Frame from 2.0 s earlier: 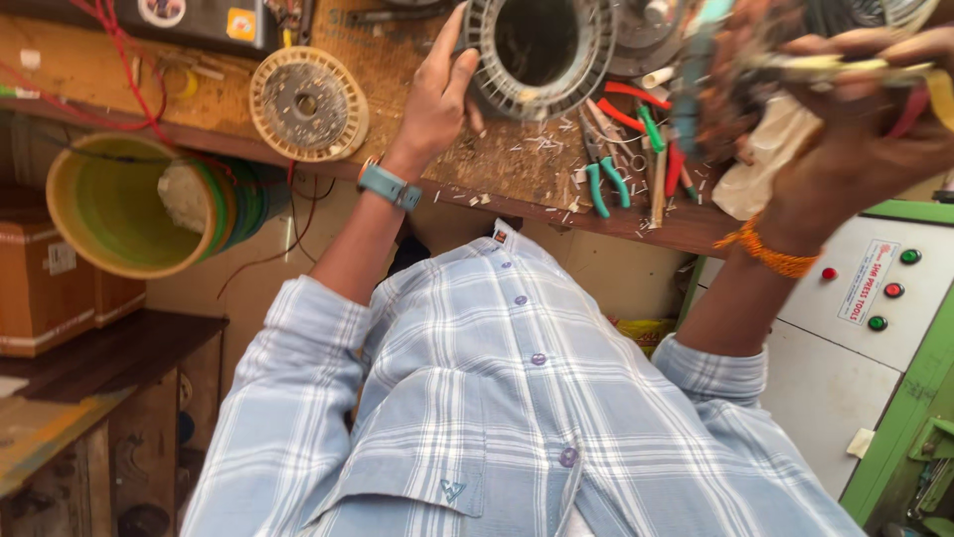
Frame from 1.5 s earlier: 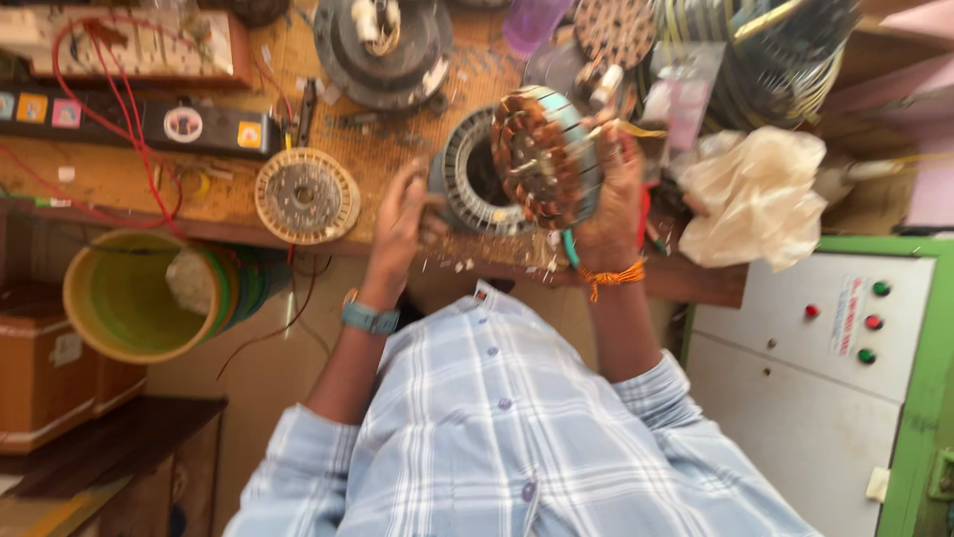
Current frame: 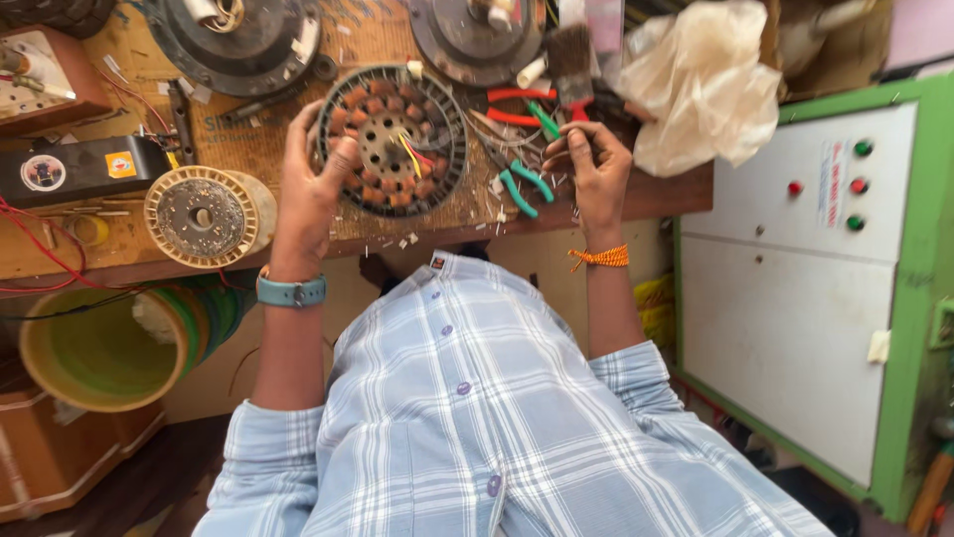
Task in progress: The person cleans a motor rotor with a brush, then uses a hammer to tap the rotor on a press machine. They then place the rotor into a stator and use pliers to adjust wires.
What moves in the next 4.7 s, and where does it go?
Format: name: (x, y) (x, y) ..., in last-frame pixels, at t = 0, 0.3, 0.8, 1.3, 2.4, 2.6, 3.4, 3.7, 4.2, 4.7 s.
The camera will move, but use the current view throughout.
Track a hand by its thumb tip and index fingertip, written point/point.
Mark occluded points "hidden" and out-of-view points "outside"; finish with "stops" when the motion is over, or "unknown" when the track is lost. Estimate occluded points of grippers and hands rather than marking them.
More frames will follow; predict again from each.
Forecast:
copper-wound motor core with shaft: (388, 143) (370, 169) (208, 354) (252, 362) (399, 127) stops
grey spool stand with slotted rim: (392, 146) (374, 163) (268, 291) (298, 299) (407, 160) stops
bundle of coloured lead wires: (416, 155) (358, 199) (118, 497) (185, 489) (448, 80) hidden hidden hidden hidden hidden
left hand: (351, 136)/(322, 97) (321, 175)/(307, 134) (176, 403)/(156, 367) (233, 413)/(221, 380) (348, 238)/(350, 228) (354, 307)/(348, 295) outside outside outside (258, 342)/(257, 324)
right hand: (574, 131)/(562, 132) (535, 148)/(524, 151) (404, 171)/(402, 164) (349, 131)/(331, 120) (515, 254)/(501, 246) (470, 247)/(456, 238) (304, 524)/(307, 525) outside (378, 422)/(371, 413) (512, 383)/(507, 375)

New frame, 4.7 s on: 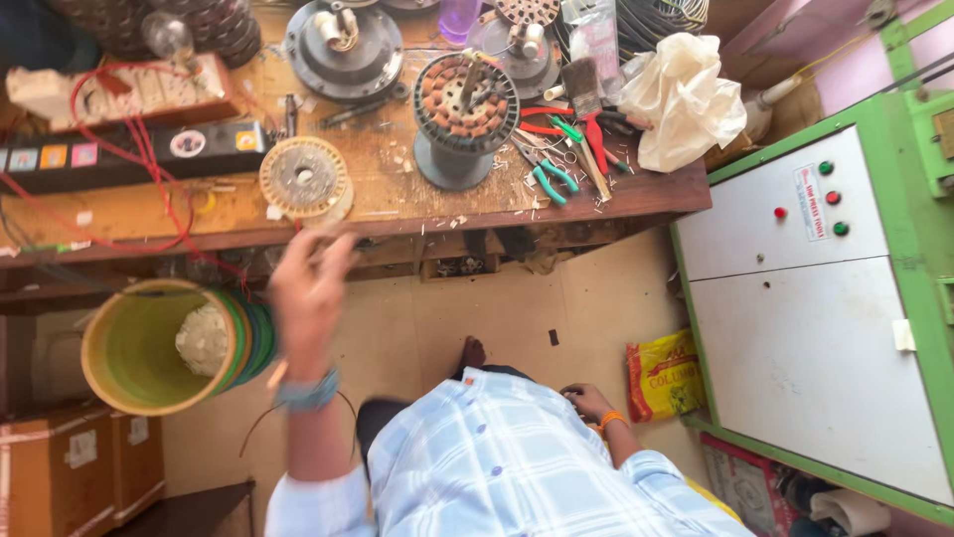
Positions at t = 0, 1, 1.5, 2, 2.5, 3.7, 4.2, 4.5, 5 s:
copper-wound motor core with shaft: (465, 97) (271, 202) (340, 221) (315, 189) (309, 196) (298, 192) (299, 182) (358, 119) (464, 110)
grey spool stand with slotted rim: (458, 142) (458, 142) (458, 142) (458, 142) (458, 142) (460, 102) (455, 97) stops
teal-handled needle-nose pliers: (546, 170) (546, 170) (546, 170) (546, 170) (546, 170) (546, 170) (546, 170) (539, 188) (536, 187)
bundle of coloured lead wires: hidden hidden (281, 187) (246, 232) (279, 219) (283, 203) (285, 192) (304, 118) (473, 88)
left hand: (343, 245)/(342, 236) (231, 164)/(259, 126) (298, 169)/(323, 152) (282, 154)/(291, 155) (306, 155)/(304, 171) (334, 235)/(334, 233) (296, 176)/(297, 165) (336, 99)/(333, 98) (477, 90)/(472, 72)
right hand: (545, 383)/(540, 380) (581, 214)/(573, 210) (593, 164)/(583, 163) (568, 206)/(560, 201) (571, 190)/(562, 187) (522, 151)/(507, 149) (512, 176)/(510, 165) (544, 211)/(554, 183) (537, 193)/(546, 183)

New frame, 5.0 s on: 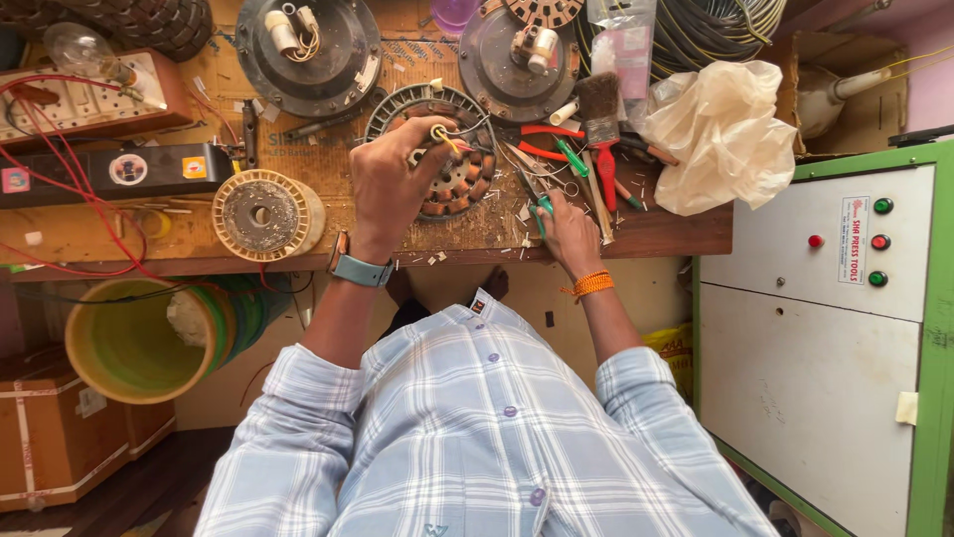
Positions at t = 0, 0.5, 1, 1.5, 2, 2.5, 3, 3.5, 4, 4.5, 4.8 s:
teal-handled needle-nose pliers: (538, 201) (507, 197) (498, 177) (490, 167) (496, 178) (492, 183) (517, 207) (505, 162) (520, 200) (500, 195) (526, 213)
bundle of coloured lead wires: (452, 139) (457, 144) (468, 149) (464, 147) (467, 165) (466, 165) (472, 142) (464, 137) (478, 165) (437, 140) (437, 140)
left hand: (456, 142)/(451, 119) (372, 65)/(401, 67) (447, 77)/(438, 88) (443, 80)/(436, 87) (439, 88)/(433, 95) (438, 88)/(427, 97) (433, 75)/(430, 79) (439, 77)/(434, 90) (433, 87)/(428, 102) (407, 71)/(401, 83) (402, 63)/(398, 72)
right hand: (539, 207)/(550, 195) (526, 206)/(520, 170) (517, 199)/(506, 165) (509, 196)/(498, 163) (516, 205)/(504, 173) (505, 211)/(499, 176) (542, 238)/(525, 181) (536, 188)/(523, 131) (518, 222)/(530, 226) (491, 215)/(493, 190) (533, 240)/(522, 208)

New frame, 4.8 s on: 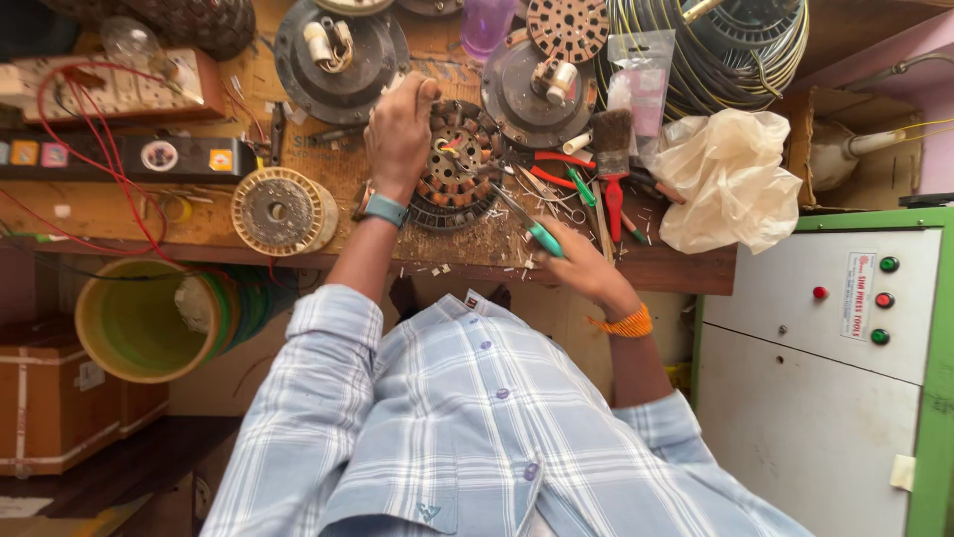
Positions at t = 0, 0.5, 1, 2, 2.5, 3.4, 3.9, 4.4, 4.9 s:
copper-wound motor core with shaft: (453, 160) (455, 164) (451, 162) (454, 173) (445, 171) (437, 179) stops
teal-handled needle-nose pliers: (537, 230) (549, 260) (521, 199) (506, 192) (497, 193) (487, 188) (480, 206) (476, 185) (480, 195)
bundle of coloured lead wires: (453, 149) (464, 147) (458, 135) (454, 140) (442, 139) (416, 140) stops
left hand: (433, 78)/(428, 85) (461, 158)/(460, 135) (392, 163)/(413, 146) (448, 161)/(471, 99) (438, 161)/(475, 83) (419, 149)/(458, 124) (441, 157)/(461, 144) (426, 157)/(467, 136) (416, 175)/(467, 117)
right hand: (541, 258)/(534, 225) (547, 294)/(541, 255) (542, 231)/(524, 185) (523, 201)/(528, 186) (521, 202)/(519, 170) (515, 196)/(516, 176) (507, 237)/(503, 196) (507, 213)/(508, 206) (492, 214)/(506, 196)

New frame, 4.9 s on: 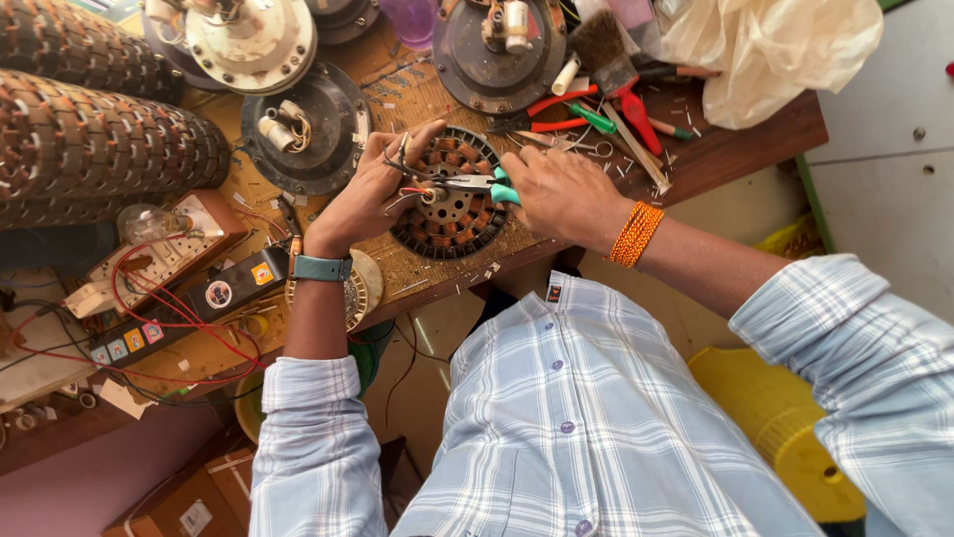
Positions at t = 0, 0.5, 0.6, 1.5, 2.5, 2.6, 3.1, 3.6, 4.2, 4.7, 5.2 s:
teal-handled needle-nose pliers: (492, 183) (487, 173) (481, 173) (509, 179) (500, 183) (497, 180) (495, 178) (495, 177) (529, 221) (531, 178) (553, 174)
bundle of coloured lead wires: (405, 170) (406, 185) (398, 185) (415, 149) (420, 167) (411, 179) (404, 206) (416, 162) (436, 148) (433, 148) (423, 152)
left hand: (423, 197)/(440, 119) (434, 197)/(414, 109) (425, 192)/(404, 105) (434, 130)/(439, 118) (438, 166)/(442, 109) (434, 193)/(451, 128) (428, 195)/(454, 134) (443, 171)/(463, 118) (451, 150)/(454, 145) (455, 149)/(462, 134) (432, 166)/(423, 91)
right hand: (513, 197)/(519, 170) (530, 157)/(487, 125) (530, 156)/(487, 122) (545, 183)/(521, 154) (516, 202)/(545, 186) (516, 195)/(548, 177) (538, 172)/(537, 168) (541, 171)/(526, 136) (571, 227)/(530, 171) (520, 159)/(533, 124) (437, 164)/(440, 144)

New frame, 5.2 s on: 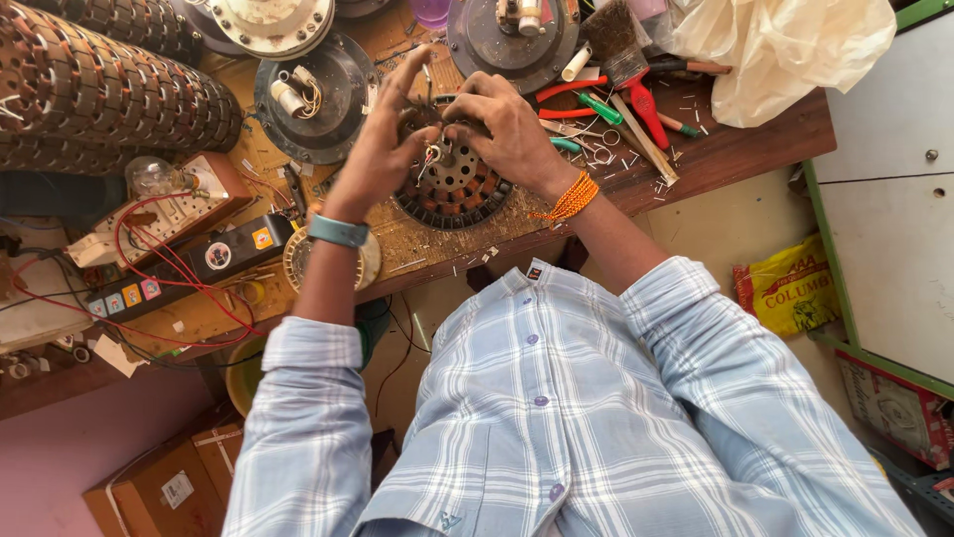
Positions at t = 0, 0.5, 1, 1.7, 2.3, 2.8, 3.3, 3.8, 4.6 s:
bundle of coloured lead wires: (432, 122) (420, 103) (438, 104) (483, 92) (490, 101) (492, 101) (554, 49) (714, 333) hidden
left hand: (440, 137)/(436, 61) (447, 138)/(451, 106) (451, 155)/(455, 129) (475, 151)/(469, 115) (468, 167)/(471, 116) (465, 160)/(474, 117) (455, 90)/(476, 108) (282, 183)/(341, 180) (296, 404)/(333, 381)
right hand: (446, 136)/(449, 116) (414, 130)/(417, 108) (420, 114)/(430, 115) (476, 91)/(464, 97) (514, 69)/(497, 76) (531, 61)/(510, 66) outside (743, 301)/(727, 292) (581, 238)/(576, 226)

